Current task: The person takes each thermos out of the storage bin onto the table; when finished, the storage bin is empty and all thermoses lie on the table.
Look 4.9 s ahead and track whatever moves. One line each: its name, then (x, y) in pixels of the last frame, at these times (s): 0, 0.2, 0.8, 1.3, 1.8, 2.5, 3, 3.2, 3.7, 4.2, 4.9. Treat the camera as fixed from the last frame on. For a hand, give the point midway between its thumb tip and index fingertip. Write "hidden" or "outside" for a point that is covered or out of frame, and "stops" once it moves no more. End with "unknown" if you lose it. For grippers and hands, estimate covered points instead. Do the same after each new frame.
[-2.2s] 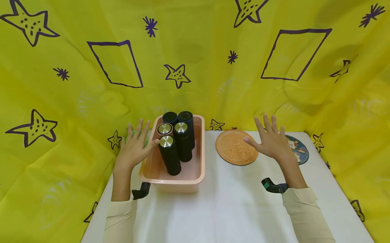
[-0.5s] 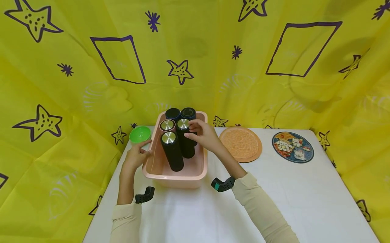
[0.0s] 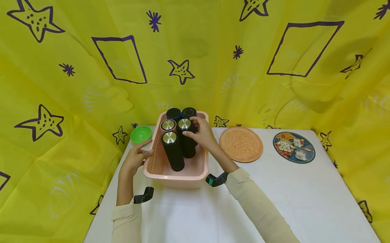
black thermos with silver lid: (187, 139) (187, 139) (187, 139) (187, 140) (187, 139) (188, 141) (189, 138) (189, 136) (190, 131) (199, 118) (224, 126)
right hand: (190, 125) (190, 126) (188, 125) (188, 127) (188, 127) (189, 128) (190, 126) (190, 123) (192, 117) (208, 100) (231, 110)

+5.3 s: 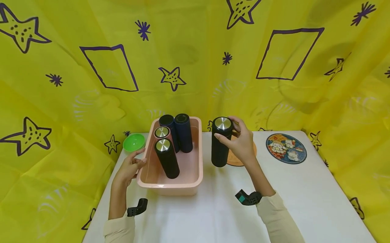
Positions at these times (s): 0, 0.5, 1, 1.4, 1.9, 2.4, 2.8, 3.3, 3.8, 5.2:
black thermos with silver lid: (221, 142) (226, 153) (229, 158) stops
right hand: (226, 126) (231, 139) (234, 145) (237, 146) (237, 146) (237, 147) (237, 147) (239, 149) (241, 143) (212, 124)

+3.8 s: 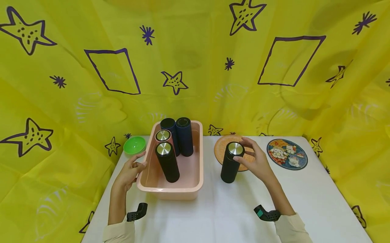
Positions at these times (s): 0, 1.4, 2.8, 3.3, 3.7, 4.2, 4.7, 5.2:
right hand: (242, 148) (214, 128) (174, 150) (170, 152) stops

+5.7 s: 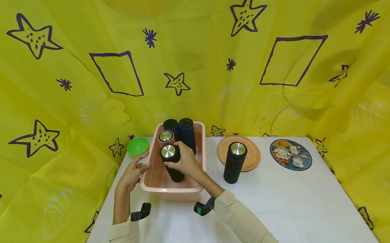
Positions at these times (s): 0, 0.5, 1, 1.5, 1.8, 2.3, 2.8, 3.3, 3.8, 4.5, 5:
black thermos with silver lid: (172, 163) (174, 160) (174, 154) (175, 145) (181, 142) (197, 144) (214, 155) (230, 167) (249, 173) (256, 168) (253, 167)
right hand: (172, 155) (173, 150) (174, 142) (176, 134) (183, 129) (200, 131) (220, 143) (236, 156) (256, 161) (266, 157) (262, 156)

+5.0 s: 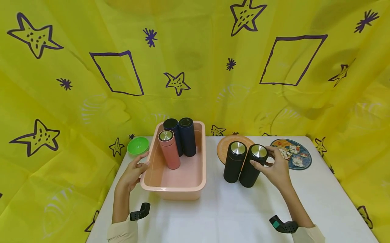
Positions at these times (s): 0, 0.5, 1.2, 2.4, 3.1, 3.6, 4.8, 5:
right hand: (262, 155) (260, 153) (259, 155) (258, 155) (259, 153) (263, 148) (246, 125) (235, 122)

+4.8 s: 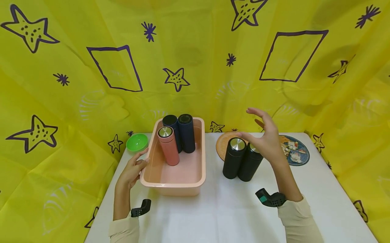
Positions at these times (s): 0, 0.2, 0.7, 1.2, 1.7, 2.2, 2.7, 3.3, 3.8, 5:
right hand: (246, 122) (235, 118) (209, 115) (194, 120) (190, 123) (192, 121) (190, 121) stops

